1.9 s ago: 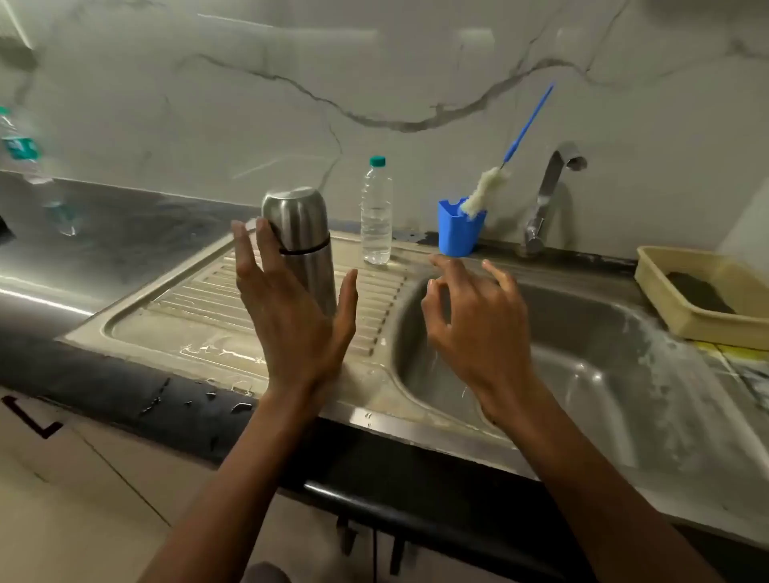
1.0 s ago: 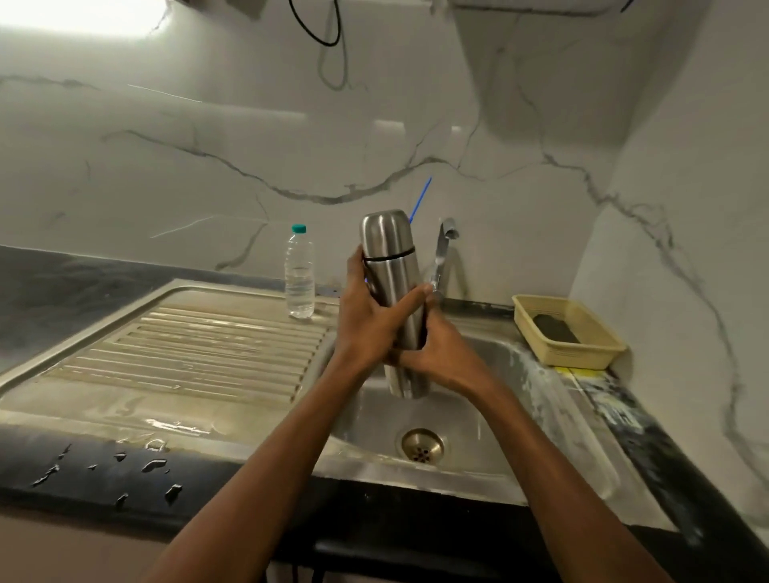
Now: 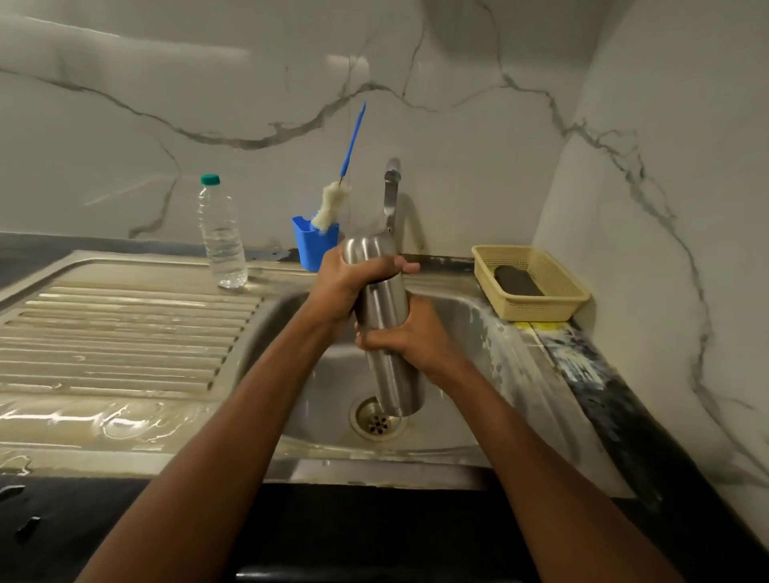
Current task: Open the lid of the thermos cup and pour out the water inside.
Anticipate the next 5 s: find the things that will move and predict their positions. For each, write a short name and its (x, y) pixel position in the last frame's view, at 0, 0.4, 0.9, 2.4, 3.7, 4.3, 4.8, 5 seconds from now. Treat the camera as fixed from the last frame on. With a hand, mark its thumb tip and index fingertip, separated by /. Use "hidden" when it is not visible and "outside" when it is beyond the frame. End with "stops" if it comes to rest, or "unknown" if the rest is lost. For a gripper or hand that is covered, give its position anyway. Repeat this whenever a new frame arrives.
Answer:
stainless steel thermos body: (388, 337) (397, 313) (380, 342) (391, 337) (377, 329) (308, 333) (317, 340) (316, 345)
steel cup-shaped thermos lid: (370, 254) (368, 243) (363, 244) (381, 245) (274, 262) (142, 354) (149, 390) (147, 391)
black thermos stopper: hidden hidden hidden hidden (361, 244) (293, 239) (296, 250) (294, 253)
left hand: (409, 267)/(398, 254) (418, 257)/(386, 234) (392, 264)/(389, 243) (384, 264)/(384, 243) (298, 272)/(277, 248) (159, 387)/(129, 336) (162, 415)/(145, 352) (166, 419)/(134, 327)
right hand: (362, 339)/(368, 306) (357, 319)/(391, 272) (345, 332)/(361, 285) (353, 325)/(381, 276) (337, 327)/(369, 272) (268, 326)/(305, 279) (276, 336)/(311, 285) (274, 339)/(310, 287)

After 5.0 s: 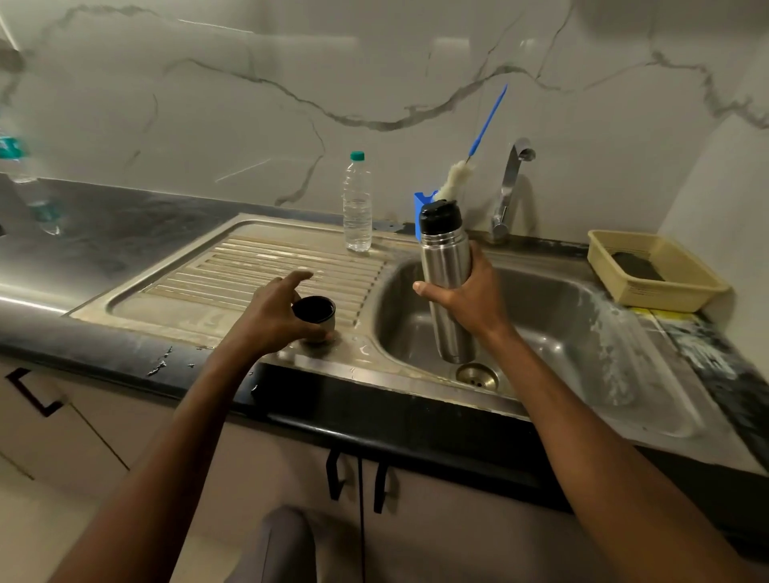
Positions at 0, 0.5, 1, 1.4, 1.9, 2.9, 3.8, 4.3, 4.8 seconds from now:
stainless steel thermos body: (449, 297) (492, 278) (500, 310) (496, 305) (496, 313) (499, 305) (493, 311) (492, 310) (492, 299)
black thermos stopper: (440, 218) (498, 193) (498, 224) (485, 218) (490, 218) (501, 215) (494, 217) (493, 216) (486, 198)
left hand: (332, 338)/(309, 268) (426, 225)/(394, 185) (521, 215)/(526, 212) (508, 222)/(506, 220) (516, 230)/(516, 213) (506, 235)/(512, 211) (510, 236)/(512, 205) (515, 232)/(509, 204) (493, 199)/(489, 190)
right hand: (417, 287)/(447, 248) (458, 266)/(491, 229) (471, 300)/(481, 269) (462, 299)/(481, 260) (468, 301)/(478, 266) (470, 292)/(487, 259) (467, 298)/(479, 268) (464, 298)/(477, 270) (463, 296)/(479, 261)

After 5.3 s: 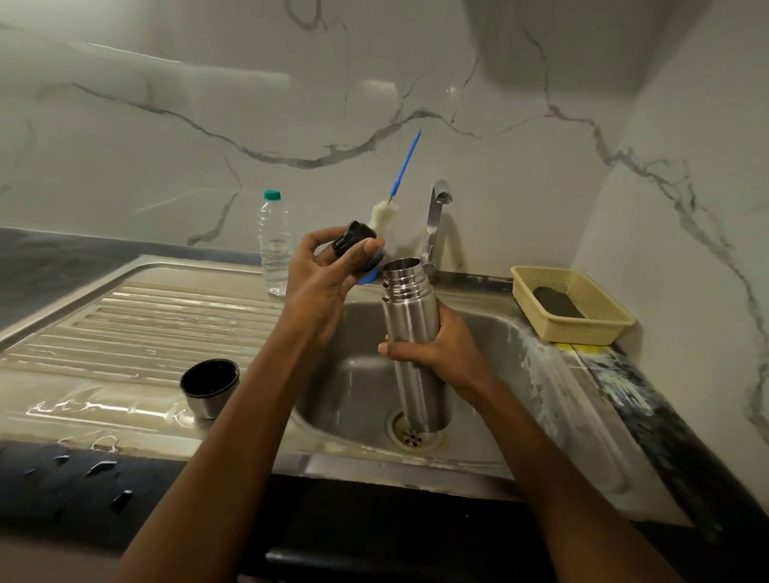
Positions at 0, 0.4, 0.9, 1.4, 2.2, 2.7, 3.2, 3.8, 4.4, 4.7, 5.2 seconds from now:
stainless steel thermos body: (416, 346) (397, 342) (378, 339) (367, 356) (395, 352) (462, 347) (483, 360) (507, 360) (498, 317) (479, 301) (466, 301)
black thermos stopper: (357, 246) (252, 276) (145, 334) (146, 375) (150, 385) stops
left hand: (372, 250)/(351, 234) (279, 291)/(245, 254) (173, 355)/(168, 322) (164, 402)/(159, 365) (224, 311)/(210, 271) (333, 324)/(335, 314) (329, 323)/(330, 309) (327, 321)/(331, 315) stops
right hand: (382, 349)/(401, 306) (360, 349)/(386, 302) (341, 342)/(372, 298) (329, 364)/(356, 312) (357, 354)/(385, 298) (434, 370)/(442, 300) (472, 391)/(463, 332) (482, 390)/(464, 333) (483, 349)/(455, 318) (455, 330)/(436, 316) (442, 322)/(429, 318)

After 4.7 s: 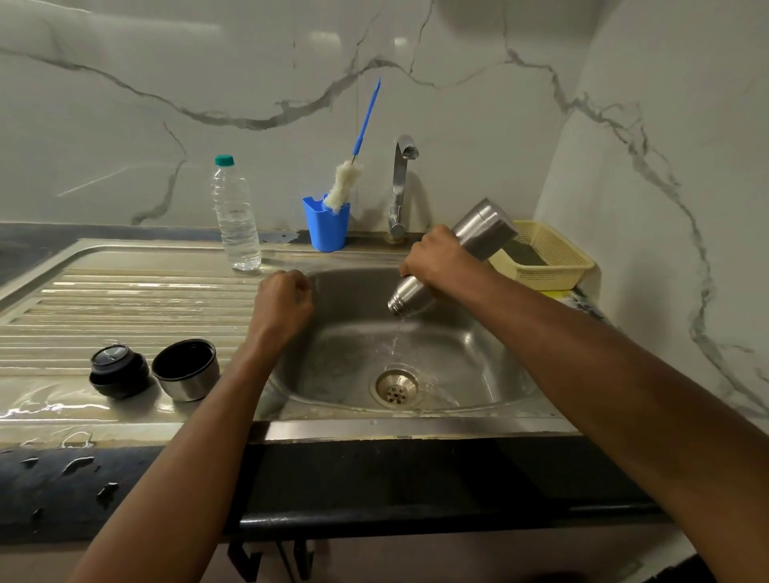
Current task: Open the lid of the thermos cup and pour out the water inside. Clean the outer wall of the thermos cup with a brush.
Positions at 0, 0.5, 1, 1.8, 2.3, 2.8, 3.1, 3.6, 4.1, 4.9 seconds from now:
stainless steel thermos body: (452, 256) (439, 257) (430, 270) (268, 233) (177, 228) (239, 249) (264, 249) (264, 257) (265, 267) (284, 266)
blue and white bottle brush: (347, 173) (347, 173) (347, 173) (347, 173) (347, 173) (348, 172) (350, 175) (349, 156) (360, 158) (412, 216)
left hand: (304, 289)/(309, 287) (306, 288)/(310, 287) (310, 285)/(310, 279) (280, 224)/(236, 188) (191, 202)/(137, 165) (247, 233)/(209, 209) (276, 237)/(239, 211) (274, 246)/(242, 223) (270, 253)/(236, 232) (300, 244)/(270, 228)
right hand: (431, 287)/(410, 275) (418, 280)/(404, 278) (408, 300)/(388, 250) (227, 255)/(247, 180) (301, 232)/(297, 186) (342, 180)/(330, 171) (347, 187)/(348, 186) (348, 162)/(348, 160) (354, 169)/(355, 158) (384, 204)/(398, 222)

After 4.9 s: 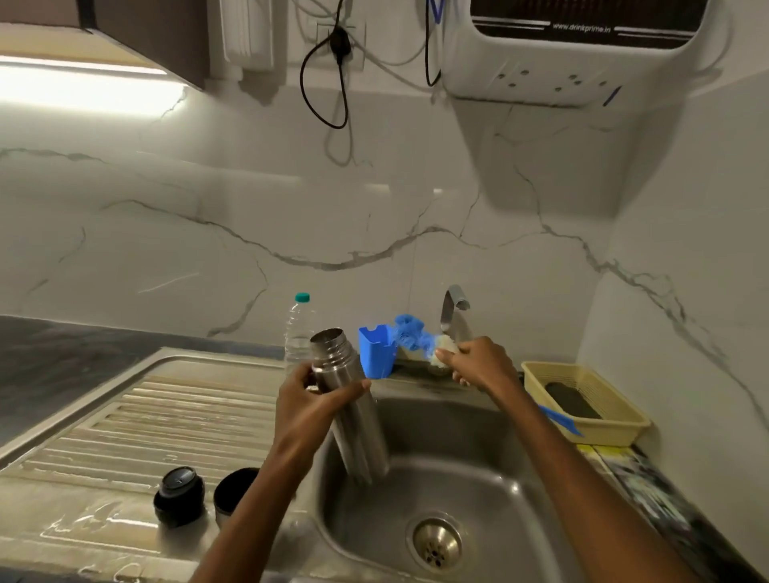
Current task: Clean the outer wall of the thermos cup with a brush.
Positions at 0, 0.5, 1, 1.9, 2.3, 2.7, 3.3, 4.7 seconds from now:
stainless steel thermos body: (351, 406) (393, 420) (390, 433) (384, 419) (365, 416) (371, 412) (376, 416) (392, 436)
blue and white bottle brush: (463, 359) (498, 400) (491, 403) (495, 410) (472, 424) (482, 413) (486, 409) (483, 404)
left hand: (369, 388)/(342, 369) (414, 392)/(389, 378) (408, 380)/(391, 376) (420, 415)/(394, 384) (404, 414)/(377, 375) (412, 401)/(386, 374) (415, 402)/(393, 378) (431, 411)/(410, 390)
right hand: (439, 349)/(450, 365) (484, 395)/(490, 407) (482, 389)/(478, 382) (474, 406)/(480, 380) (457, 420)/(465, 390) (466, 410)/(469, 385) stops

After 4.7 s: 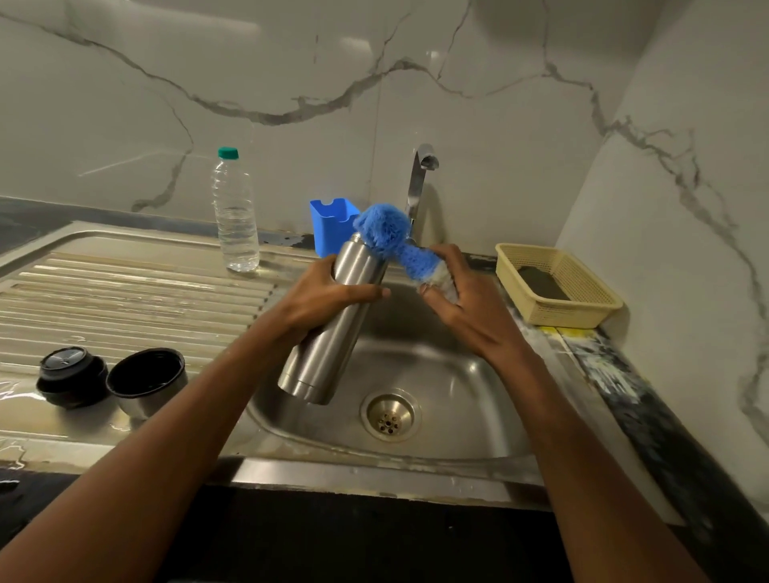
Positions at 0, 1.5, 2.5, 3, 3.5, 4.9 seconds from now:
stainless steel thermos body: (334, 315) (333, 312) (323, 302) (333, 304) (330, 302) (343, 307)
blue and white bottle brush: (441, 280) (445, 277) (450, 278) (455, 275) stops
left hand: (379, 287)/(358, 266) (372, 296)/(357, 275) (358, 270)/(351, 267) (375, 291)/(354, 280) (369, 282)/(362, 268) (369, 290)/(368, 269)
right hand: (424, 282)/(430, 253) (423, 279)/(433, 240) (431, 282)/(440, 235) (436, 280)/(445, 236) stops

